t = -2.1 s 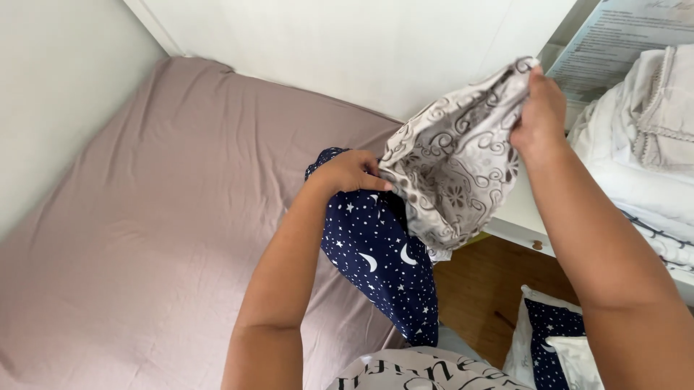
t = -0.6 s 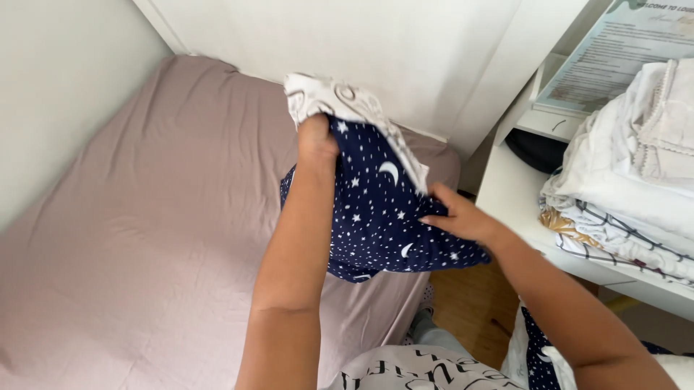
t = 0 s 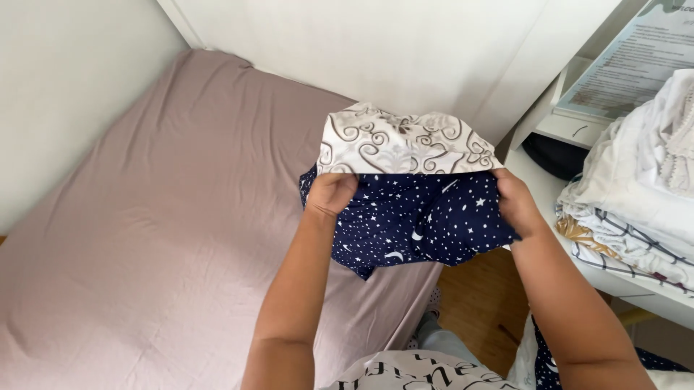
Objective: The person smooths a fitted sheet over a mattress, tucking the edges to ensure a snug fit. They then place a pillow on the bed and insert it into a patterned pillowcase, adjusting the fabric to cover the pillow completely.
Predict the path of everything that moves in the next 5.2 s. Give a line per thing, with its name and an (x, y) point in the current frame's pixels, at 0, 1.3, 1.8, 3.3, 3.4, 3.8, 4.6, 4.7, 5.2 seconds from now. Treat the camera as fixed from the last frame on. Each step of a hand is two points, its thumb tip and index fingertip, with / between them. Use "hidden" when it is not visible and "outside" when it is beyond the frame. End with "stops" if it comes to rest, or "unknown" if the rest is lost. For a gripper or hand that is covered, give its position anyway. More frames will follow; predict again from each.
navy pillow with moons and stars: (412, 214) (441, 220) (423, 222) (406, 228) (407, 234) (404, 231) (405, 212) (401, 212) (399, 225)
white pillowcase with brown swirls: (407, 143) (429, 133) (415, 140) (410, 146) (409, 147) (415, 148) (358, 131) (365, 124) (384, 145)
left hand: (351, 172)/(353, 143) (383, 151)/(380, 128) (378, 154)/(387, 124) (356, 202)/(374, 179) (362, 181)/(361, 168) (393, 167)/(387, 151) (285, 145)/(308, 147) (302, 144)/(331, 150) (358, 159)/(349, 154)
right hand: (488, 163)/(475, 166) (477, 150)/(471, 129) (459, 156)/(449, 173) (404, 163)/(407, 147) (397, 181)/(404, 175) (396, 168)/(398, 137) (428, 150)/(419, 134) (412, 152)/(407, 129) (407, 195)/(411, 185)

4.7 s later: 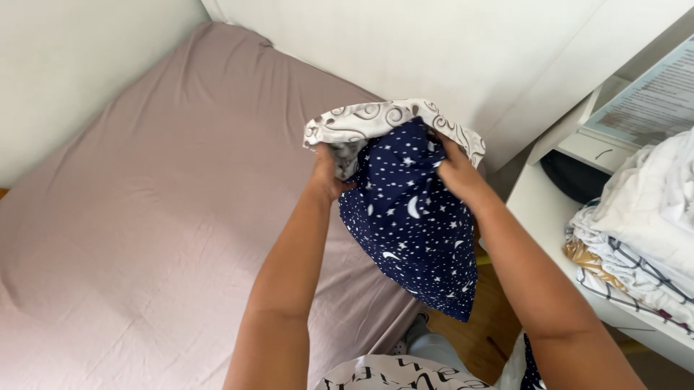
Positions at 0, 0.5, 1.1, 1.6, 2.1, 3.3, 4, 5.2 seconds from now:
navy pillow with moons and stars: (412, 217) (406, 228) (451, 166) (424, 188) (393, 219) (382, 219) (400, 229) (413, 250)
white pillowcase with brown swirls: (385, 121) (401, 144) (340, 121) (341, 137) (361, 141) (348, 150) (368, 167) (374, 205)
left hand: (317, 135)/(346, 144) (373, 156)/(364, 150) (358, 155)/(346, 125) (340, 125)/(341, 136) (367, 120)/(364, 135) (356, 174)/(349, 148) (372, 210)/(385, 179) (343, 130)/(342, 138)
right hand: (432, 156)/(428, 131) (419, 198)/(424, 189) (461, 169)/(454, 165) (481, 154)/(466, 149) (401, 191)/(422, 147) (377, 192)/(375, 143) (385, 179)/(389, 163) (414, 167)/(410, 166)

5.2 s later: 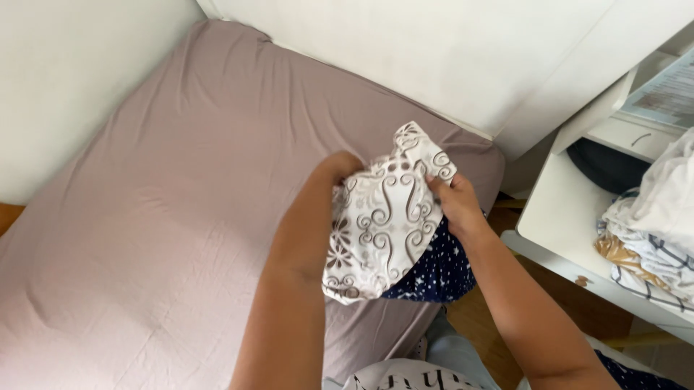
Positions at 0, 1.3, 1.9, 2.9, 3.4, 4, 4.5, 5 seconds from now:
navy pillow with moons and stars: (428, 265) (386, 240) (388, 224) (409, 223) (417, 240) (412, 250) (416, 266) (415, 261)
white pillowcase with brown swirls: (385, 217) (295, 185) (285, 186) (302, 182) (297, 170) (301, 165) (308, 170) (325, 174)
left hand: (349, 136)/(348, 143) (340, 251)/(308, 241) (318, 257)/(308, 243) (338, 254)/(334, 247) (335, 210)/(329, 203) (334, 194)/(332, 194) (374, 190)/(375, 188) (353, 219)/(349, 213)
right hand: (427, 178)/(423, 176) (410, 194)/(412, 179) (452, 218)/(445, 213) (452, 248)/(457, 226) (471, 291)/(495, 296) (393, 211)/(397, 180) (385, 224)/(377, 207) (398, 205)/(403, 195)

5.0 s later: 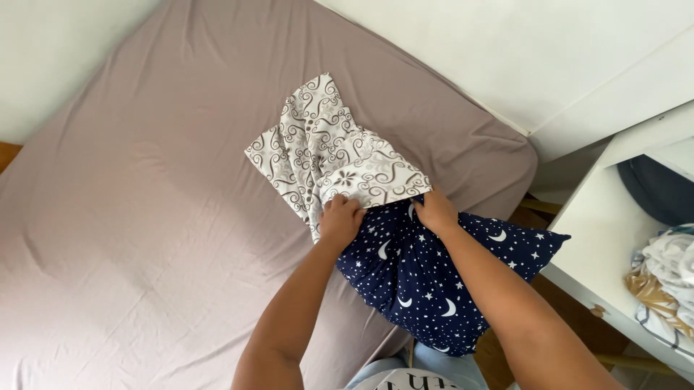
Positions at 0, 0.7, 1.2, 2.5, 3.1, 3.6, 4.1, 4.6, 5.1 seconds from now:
navy pillow with moons and stars: (423, 265) (433, 263) (438, 264) (442, 342) (436, 337) (440, 352) (445, 366) (439, 366) (442, 358)
white pillowcase with brown swirls: (331, 157) (338, 172) (346, 176) (362, 194) (374, 197) (380, 221) (376, 232) (366, 237) (368, 237)
left hand: (359, 212)/(355, 204) (363, 250)/(354, 236) (363, 275)/(367, 253) (370, 265)/(372, 257) (362, 272)/(363, 246) (345, 297)/(346, 277) (343, 291)/(346, 283) (362, 316)/(362, 305) (339, 322)/(342, 307)
right hand: (412, 200)/(419, 187) (431, 197)/(440, 194) (449, 222)/(442, 200) (484, 260)/(481, 246) (475, 277)/(474, 260) (522, 291)/(520, 282) (520, 299)/(517, 304) (485, 308)/(478, 300) (511, 326)/(503, 331)

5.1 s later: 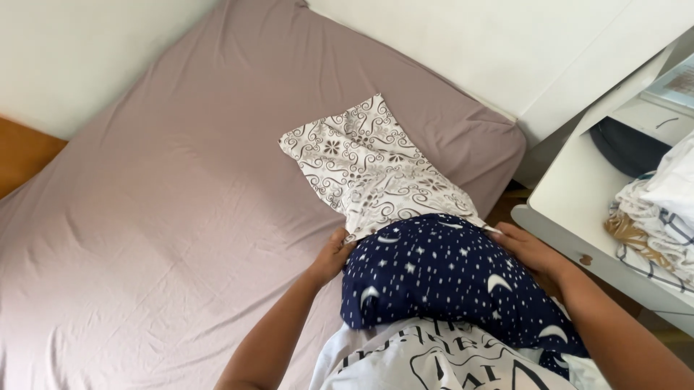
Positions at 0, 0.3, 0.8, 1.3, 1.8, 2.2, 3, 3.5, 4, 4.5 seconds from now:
navy pillow with moons and stars: (439, 265) (428, 246) (403, 159) (416, 190) (421, 176) (416, 173) (414, 93) (417, 101) (411, 136) (413, 166)
white pillowcase with brown swirls: (374, 171) (360, 154) (398, 69) (394, 105) (348, 111) (345, 118) (394, 207) (394, 212) (408, 244) (426, 246)
left hand: (353, 243)/(354, 233) (370, 224)/(362, 218) (315, 129)/(306, 117) (330, 137)/(330, 141) (332, 142)/(336, 150) (338, 141)/(345, 152) (336, 128)/(350, 131) (328, 138)/(336, 139) (327, 163)/(320, 147) (340, 198)/(359, 195)
right hand: (493, 234)/(488, 242) (474, 220)/(471, 197) (474, 117)/(480, 123) (487, 155)/(477, 169) (485, 171)/(477, 170) (505, 147)/(493, 147) (492, 120)/(478, 100) (455, 147)/(474, 111) (473, 195)/(476, 143) (493, 180)/(502, 178)

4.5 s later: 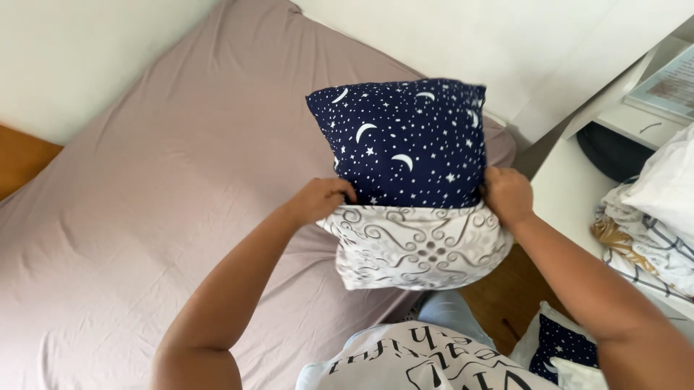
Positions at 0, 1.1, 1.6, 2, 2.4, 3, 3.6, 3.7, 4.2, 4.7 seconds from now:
navy pillow with moons and stars: (407, 168) (417, 136) (421, 119) (430, 95) (454, 105) (439, 126) (423, 121) (417, 115) (420, 119) (400, 124)
white pillowcase with brown swirls: (418, 247) (424, 230) (400, 263) (414, 240) (408, 242) (403, 242) (384, 231) (379, 231) (380, 230) (386, 233)
left hand: (335, 197)/(353, 195) (361, 138)/(378, 142) (382, 230)/(390, 203) (356, 163)/(356, 115) (297, 116)/(322, 104) (358, 132)/(363, 119) (366, 133)/(365, 110) (361, 128)/(361, 106) (361, 133)/(359, 111) (354, 143)/(355, 118)
right hand: (483, 185)/(492, 183) (511, 152)/(497, 152) (510, 91)/(480, 101) (494, 106)/(484, 115) (521, 133)/(518, 127) (530, 135)/(511, 143) (433, 211)/(434, 206) (427, 213)/(429, 212) (408, 204)/(413, 201) (443, 209)/(439, 214)

